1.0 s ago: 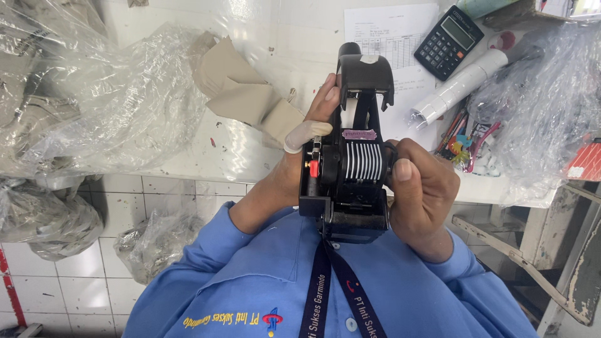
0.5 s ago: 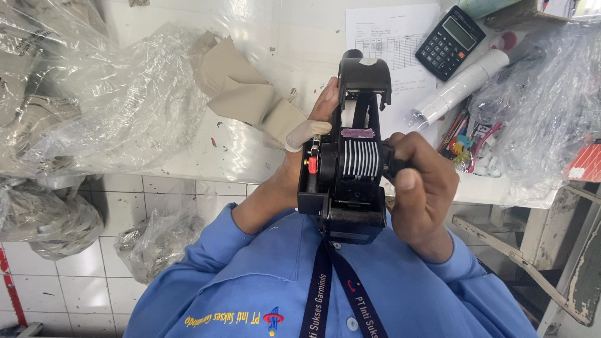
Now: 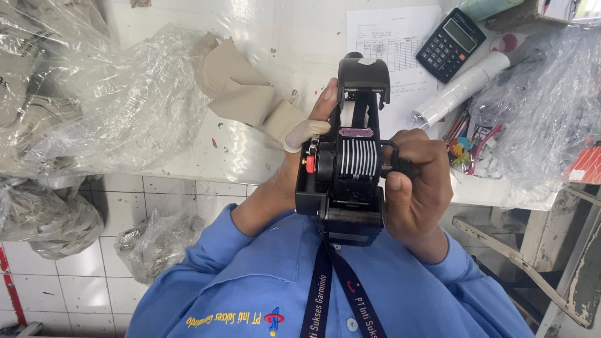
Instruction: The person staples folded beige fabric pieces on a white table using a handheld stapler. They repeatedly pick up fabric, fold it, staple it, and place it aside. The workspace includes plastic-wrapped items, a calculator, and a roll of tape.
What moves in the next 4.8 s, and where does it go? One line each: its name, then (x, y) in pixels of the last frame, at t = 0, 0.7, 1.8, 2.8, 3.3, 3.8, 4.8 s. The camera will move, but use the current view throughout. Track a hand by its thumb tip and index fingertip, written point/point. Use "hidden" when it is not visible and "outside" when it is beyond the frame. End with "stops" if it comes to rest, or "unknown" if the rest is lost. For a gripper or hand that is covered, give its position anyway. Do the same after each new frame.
black handheld label gun: (347, 155) (364, 164) (396, 100) (396, 116) stops
fanned beige fabric bundle with paper: (242, 89) (242, 89) (281, 126) (207, 77) (224, 67) outside outside
large clear plastic bag: (117, 103) (117, 103) (117, 103) (117, 103) (117, 103) (98, 102) (70, 90)
left hand: (359, 160)/(337, 108) (378, 185)/(362, 131) (259, 79)/(229, 74) (265, 138)/(251, 119) (262, 163)/(235, 119) (107, 127)/(99, 128) outside
right hand: (402, 175)/(390, 163) (410, 197)/(400, 170) (391, 138)/(440, 115) (232, 105)/(221, 29) (221, 108)/(259, 25) outside (232, 108)/(231, 85)

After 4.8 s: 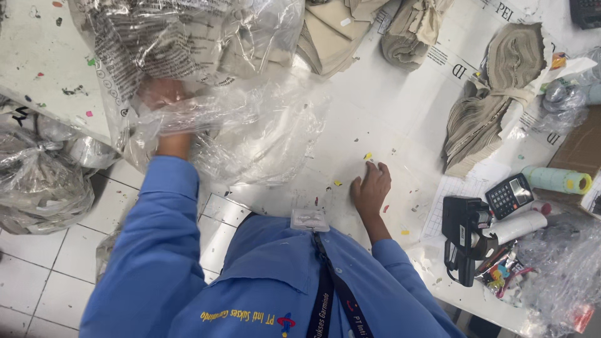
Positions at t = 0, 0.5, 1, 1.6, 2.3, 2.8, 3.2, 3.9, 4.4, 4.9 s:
knotted beige fabric bundle with paper: hidden (332, 220) (402, 241) (390, 225) (394, 213) (395, 218) (398, 223) (393, 222) (407, 228) (401, 224)
large clear plastic bag: (216, 108) (240, 139) (266, 136) stops
left hand: (191, 82)/(167, 73) (337, 202)/(342, 189) (400, 235)/(382, 226) (387, 211)/(381, 200) (401, 199)/(394, 197) (396, 198)/(399, 192) (382, 193)/(382, 190) (390, 212)/(388, 205) (422, 230)/(412, 217) (405, 206)/(404, 197)
right hand: (360, 183)/(369, 166) (381, 241)/(382, 192) (411, 253)/(413, 235) (388, 231)/(412, 207) (411, 209)/(420, 217) (420, 213)/(417, 216) (454, 212)/(457, 204) (408, 236)/(406, 230) (420, 226)/(416, 229) (467, 227)/(459, 233)

